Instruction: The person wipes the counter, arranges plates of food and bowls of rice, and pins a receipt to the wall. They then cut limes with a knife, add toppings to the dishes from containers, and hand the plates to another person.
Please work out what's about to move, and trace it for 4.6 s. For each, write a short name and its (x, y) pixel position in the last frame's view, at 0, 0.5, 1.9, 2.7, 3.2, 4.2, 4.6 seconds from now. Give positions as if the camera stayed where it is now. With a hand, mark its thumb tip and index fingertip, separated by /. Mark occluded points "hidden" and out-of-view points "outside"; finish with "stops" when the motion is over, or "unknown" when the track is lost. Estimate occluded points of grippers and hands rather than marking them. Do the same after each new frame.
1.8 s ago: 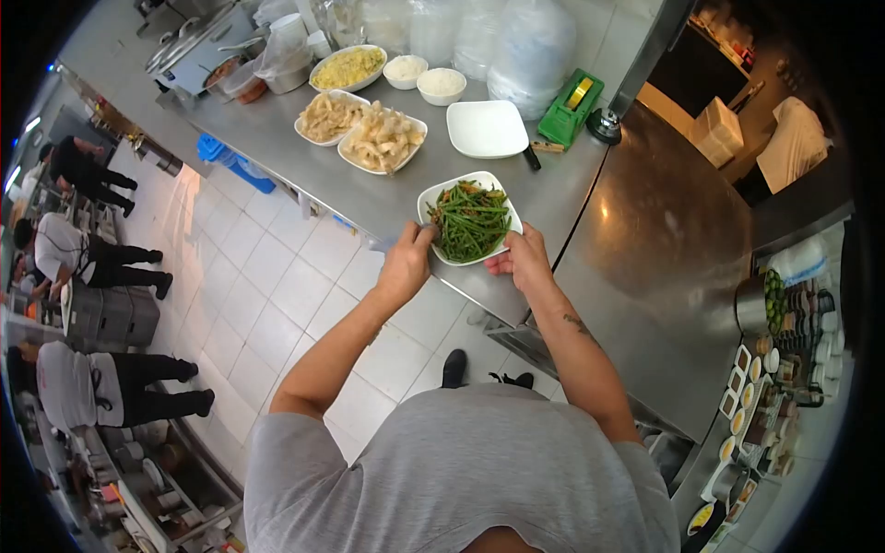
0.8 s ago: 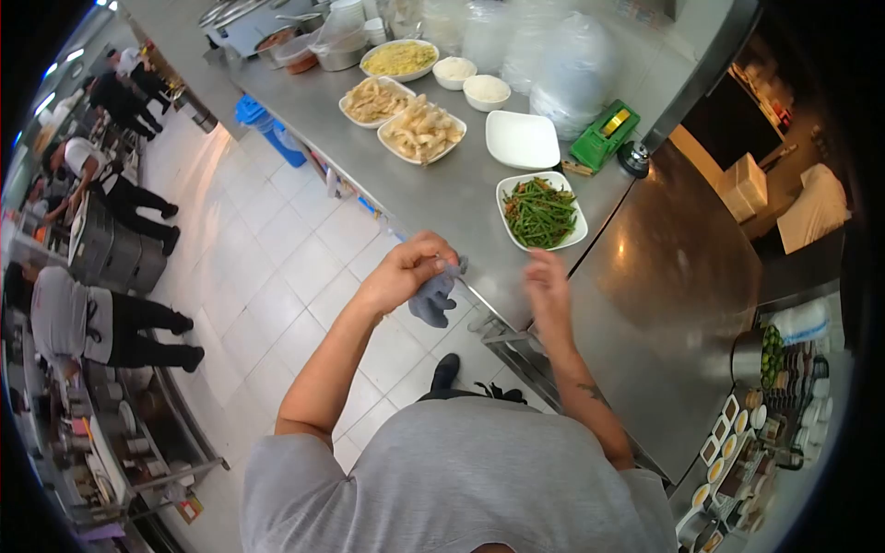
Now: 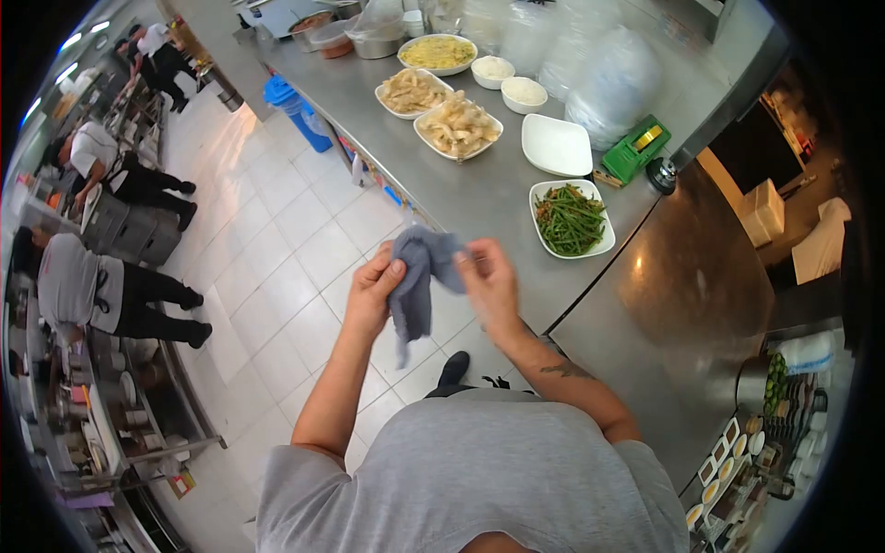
white square plate of green beans: (571, 218) (571, 218) (566, 286) (566, 283) (583, 265) (599, 263) (599, 263)
blue-grey cloth: (418, 276) (452, 265) (553, 230) (494, 240) (500, 285) (423, 283) (489, 243)
left hand: (404, 266)/(414, 255) (446, 215)/(448, 210) (529, 239)/(555, 239) (511, 275)/(534, 271) (509, 245)/(522, 250) (405, 254)/(416, 237) (482, 235)/(483, 203)
right hand: (458, 257)/(462, 250) (552, 248)/(541, 252) (614, 285)/(612, 270) (611, 287)/(613, 271) (621, 293)/(630, 281) (435, 291)/(438, 272) (499, 257)/(498, 230)

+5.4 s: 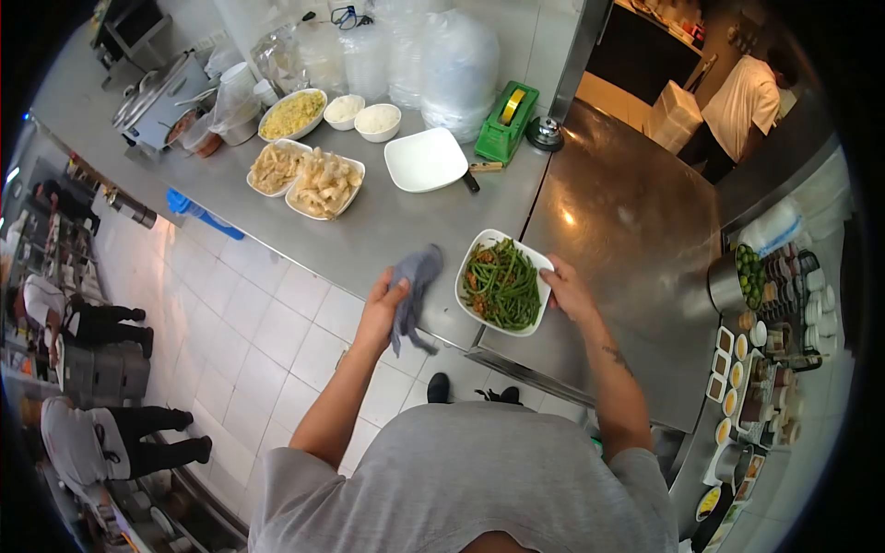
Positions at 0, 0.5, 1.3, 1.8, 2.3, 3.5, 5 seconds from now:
white square plate of green beans: (503, 283) (603, 267) (666, 261) stops
blue-grey cloth: (413, 292) (536, 293) (378, 240) (273, 231) (283, 269) (515, 285) (266, 177)
white plate heaped with fried pieces: (325, 185) (325, 185) (325, 185) (322, 185) (418, 239) (603, 197) (603, 197)
white plate of fried pieces: (278, 167) (278, 167) (278, 167) (276, 166) (287, 204) (578, 253) (578, 253)
small bowl of white rice: (378, 122) (378, 122) (378, 122) (378, 122) (378, 122) (378, 122) (330, 162)
left hand: (407, 281)/(415, 274) (544, 315)/(536, 301) (408, 251)/(399, 226) (270, 193)/(274, 203) (275, 236)/(280, 235) (525, 252)/(515, 231) (341, 129)/(362, 81)
right hand: (541, 270)/(535, 269) (640, 269)/(634, 262) (626, 225)/(621, 217) (346, 194)/(348, 191) (454, 254)/(448, 244) (685, 273)/(692, 263) (322, 190)/(327, 142)

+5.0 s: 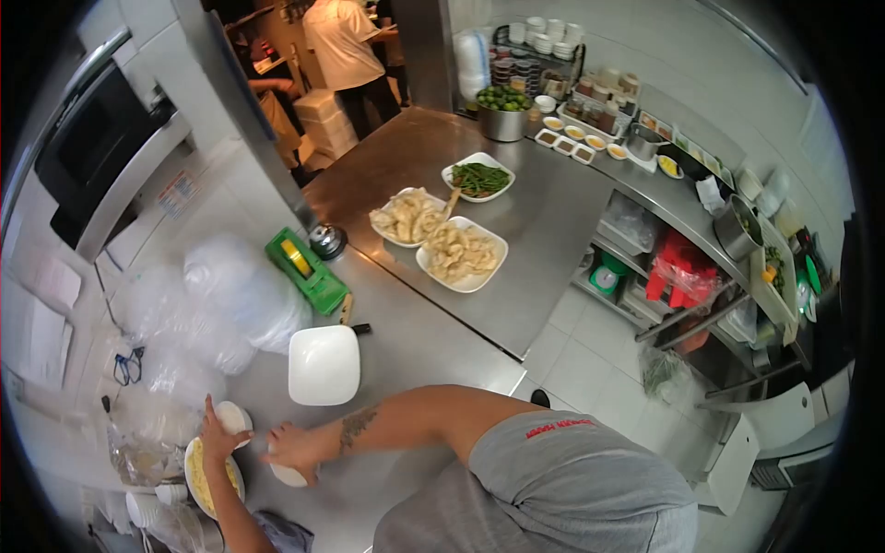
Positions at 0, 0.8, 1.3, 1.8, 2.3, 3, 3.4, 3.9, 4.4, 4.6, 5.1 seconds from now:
white square plate of green beans: (478, 177) (478, 177) (478, 177) (478, 177) (464, 153) stops
blue-grey cloth: (283, 532) (283, 532) (283, 532) (283, 532) (283, 532) (283, 532) (283, 532) (277, 537) (293, 509) outside outside
white plate of fried pieces: (462, 254) (462, 254) (462, 254) (462, 254) (462, 254) (462, 254) (456, 249) (447, 229) stops
small bowl of white rice: (232, 420) (322, 357) (538, 214) (511, 184) (505, 168) stops
small bowl of white rice: (288, 463) (518, 316) (573, 221) (551, 195) (546, 191) (540, 181) stops
left hand: (250, 439)/(204, 394) (348, 378)/(286, 321) (551, 234)/(534, 181) (523, 181)/(482, 160) (459, 169)/(457, 182) (378, 250)/(377, 254) (396, 243)/(398, 246) (261, 519)/(250, 530) (310, 488)/(287, 480) (281, 549)/(264, 548) (307, 537)/(295, 539)
right hand: (319, 481)/(265, 458) (545, 343)/(509, 279) (585, 242)/(574, 188) (560, 213)/(554, 161) (551, 209)/(552, 158) (534, 215)/(527, 186) (490, 234)/(478, 228) (388, 323)/(373, 314) (238, 474)/(229, 463) (234, 474)/(231, 469) (238, 480)/(235, 475)

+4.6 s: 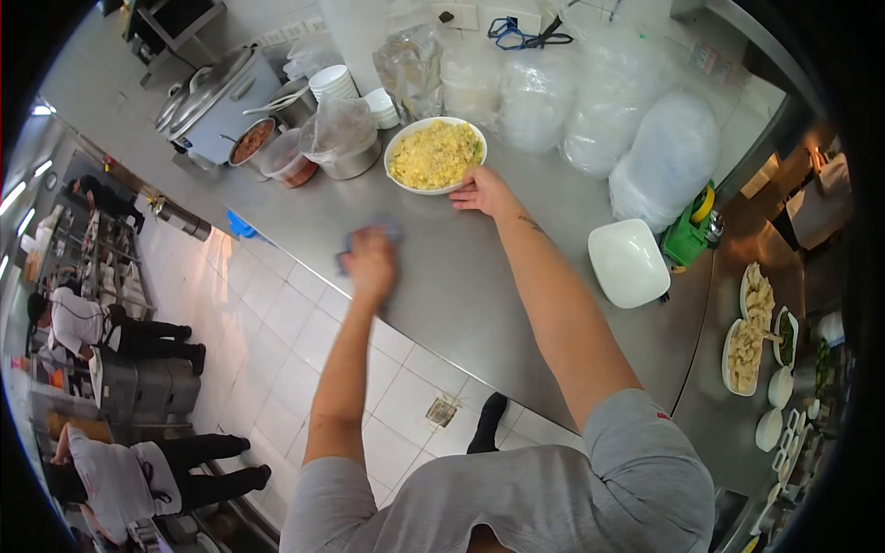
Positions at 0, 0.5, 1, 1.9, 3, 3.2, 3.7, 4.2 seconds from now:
blue-grey cloth: (369, 249) (391, 293) (524, 430) (794, 455) (778, 378) (778, 383) (754, 467) (735, 467)
round plate of yellow fried rice: (436, 155) (438, 168) (619, 425) (729, 438) stops
left hand: (385, 249)/(377, 229) (422, 280)/(414, 265) (552, 399)/(550, 386) unknown
right hand: (462, 180)/(459, 174) (461, 187)/(458, 180) (641, 463)/(638, 440) (809, 456)/(813, 442) (794, 368)/(795, 356) (798, 375)/(798, 365) (775, 458)/(774, 444) (759, 460)/(761, 440)

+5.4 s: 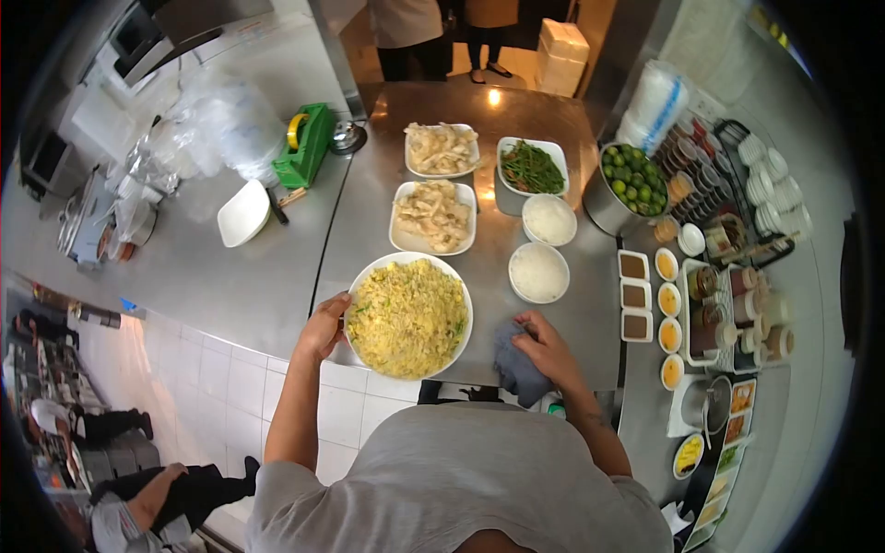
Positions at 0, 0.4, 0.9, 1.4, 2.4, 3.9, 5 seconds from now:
blue-grey cloth: (520, 364) (557, 349) (554, 346) (554, 346) (554, 346) (560, 346) (336, 261)
round plate of yellow fried rice: (408, 315) (450, 314) stops
square dish of brown sauce: (635, 294) (635, 294) (641, 302) (633, 302) (591, 251) (589, 243) (589, 243)
square dish of brown sauce: (636, 325) (636, 325) (636, 326) (630, 325) (589, 284) (589, 271) (589, 271)
left hand: (347, 296)/(362, 299) (394, 262)/(389, 246) (625, 293)/(654, 296) (621, 292)/(653, 298) (580, 244)/(609, 236) (430, 224)/(427, 214) (349, 275)/(353, 259)
right hand: (515, 340)/(513, 323) (582, 328)/(587, 318) (627, 342)/(663, 330) (623, 333)/(656, 324) (578, 300)/(610, 282) (566, 342)/(569, 325) (357, 392)/(357, 366)

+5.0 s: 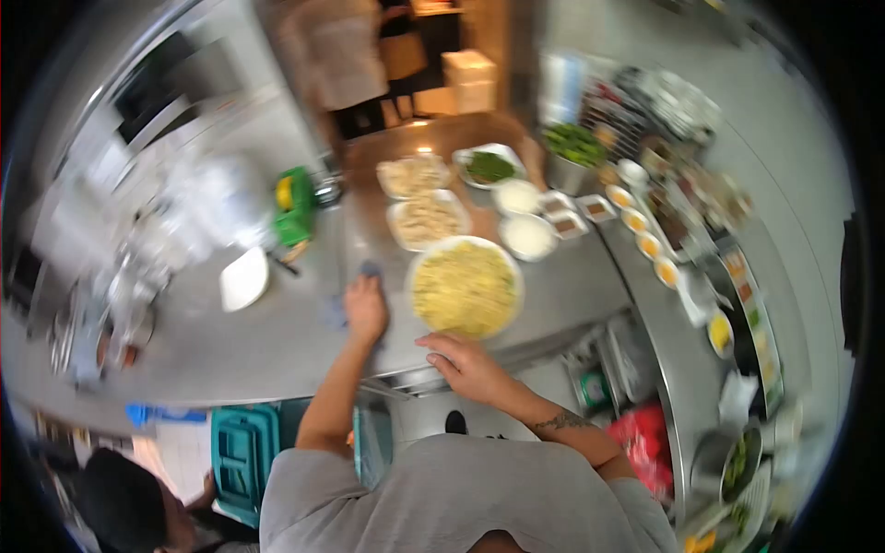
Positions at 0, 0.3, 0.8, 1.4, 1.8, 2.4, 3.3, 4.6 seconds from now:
blue-grey cloth: (353, 297) (490, 432) (697, 414) stops
left hand: (375, 294)/(374, 280) (528, 415)/(527, 413) (730, 411)/(737, 405) (787, 126)/(790, 123) (798, 139)/(807, 131) (793, 125)/(794, 124) (786, 107)/(785, 113) (798, 128)/(793, 129)
right hand: (432, 361)/(424, 338) (637, 449)/(635, 434) (773, 437)/(776, 427) (805, 201)/(805, 190) (815, 157)/(813, 133) (817, 162)/(811, 138) (814, 160)/(810, 139) (811, 168)/(810, 144)

